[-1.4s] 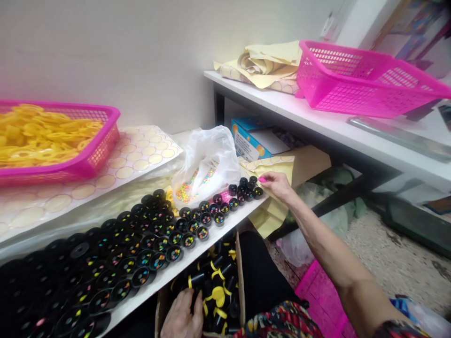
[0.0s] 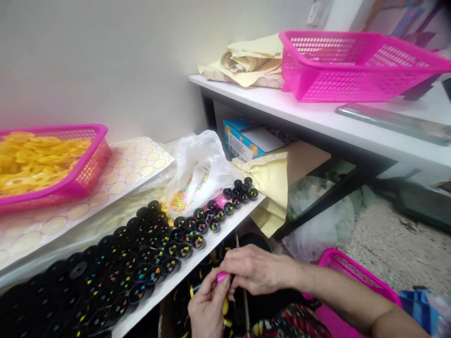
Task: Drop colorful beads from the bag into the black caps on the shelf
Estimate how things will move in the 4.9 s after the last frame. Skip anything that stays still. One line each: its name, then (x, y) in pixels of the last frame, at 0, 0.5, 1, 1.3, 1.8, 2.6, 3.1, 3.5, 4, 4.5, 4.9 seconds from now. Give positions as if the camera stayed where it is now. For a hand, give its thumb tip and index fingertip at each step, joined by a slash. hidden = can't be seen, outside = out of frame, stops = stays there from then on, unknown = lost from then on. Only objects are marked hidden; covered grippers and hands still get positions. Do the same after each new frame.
small pink scoop: (222, 277) (220, 282) (216, 287) (216, 288) (215, 291) (214, 292) (219, 276) (223, 268) (226, 261) (220, 270) (218, 263)
black cap: (248, 182) (249, 180) (237, 181) stops
black cap: hidden hidden (239, 183) (239, 183) (239, 183) (240, 184) (242, 217) (237, 254) (253, 222) (251, 182) (247, 189)
left hand: (229, 276)/(225, 270) (230, 279)/(222, 278) (226, 283)/(217, 283) (226, 285)/(217, 284) (225, 289)/(216, 287) (223, 289)/(215, 286) (231, 270)/(230, 265) (245, 261)/(241, 251) (239, 254)/(238, 243) (237, 266)/(228, 265) (232, 265)/(222, 252)
right hand: (231, 278)/(227, 280) (255, 183)/(246, 184) (243, 174)/(240, 171) (240, 187)/(248, 186) (242, 188)/(245, 187) (247, 187)/(246, 187) (253, 217)/(245, 210) (246, 258)/(238, 247) (253, 233)/(249, 215) (250, 188)/(247, 181) (248, 185)/(247, 181)

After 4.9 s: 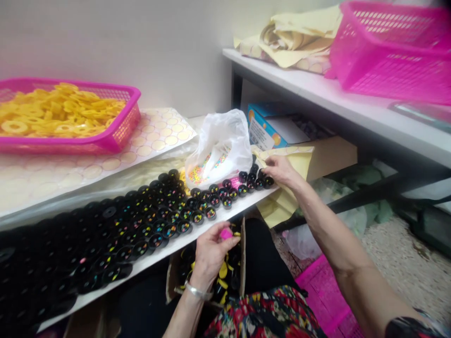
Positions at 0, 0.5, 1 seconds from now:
small pink scoop: (225, 234) (223, 230) (199, 173)
left hand: (239, 238)/(229, 226) (228, 236)/(215, 215) (209, 265)/(207, 254)
right hand: (264, 170)/(263, 167) (222, 238)/(217, 235) (201, 173)/(199, 175)

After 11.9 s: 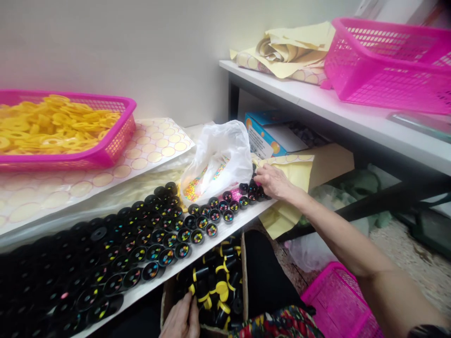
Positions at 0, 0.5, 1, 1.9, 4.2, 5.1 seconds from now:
small pink scoop: hidden (198, 189) (191, 189) (213, 179) (209, 190) (198, 198)
right hand: (264, 182)/(260, 187) (204, 190)/(200, 193) (192, 194)/(189, 192) (214, 187)/(211, 181) (215, 198)/(211, 200) (252, 259)/(252, 265)

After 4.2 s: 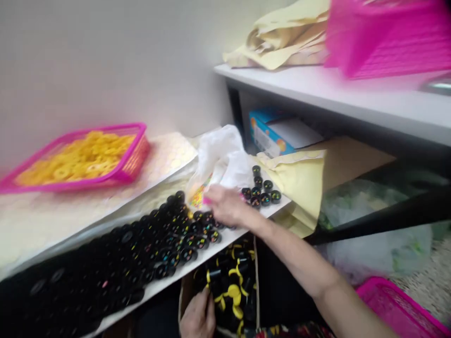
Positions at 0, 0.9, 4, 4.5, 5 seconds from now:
small pink scoop: (206, 199) (195, 207) hidden hidden hidden
white plastic bag of beads: (219, 164) (219, 164) (211, 157) (213, 146) (204, 152)
left hand: (207, 300)/(211, 293) (211, 307)/(216, 299) (203, 142)/(203, 142) (211, 142)/(211, 141) (197, 171)/(186, 160)
right hand: (211, 207)/(208, 208) (249, 270)/(250, 276) (201, 152)/(206, 129) (211, 151)/(213, 147) (231, 171)/(231, 168)

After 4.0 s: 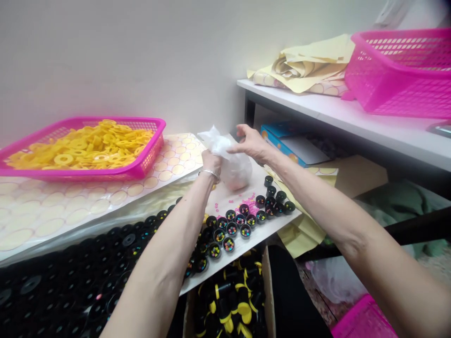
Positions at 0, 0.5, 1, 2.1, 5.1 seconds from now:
white plastic bag of beads: (229, 161) (231, 151) (225, 155) (224, 151) (224, 151)
left hand: (227, 146)/(224, 146) (234, 147)/(232, 146) (219, 173)/(208, 161) (258, 231)/(263, 219) unknown
right hand: (228, 155)/(232, 134) (231, 156)/(232, 152) (256, 177)/(255, 174) (264, 210)/(276, 187) (262, 187)/(262, 189)

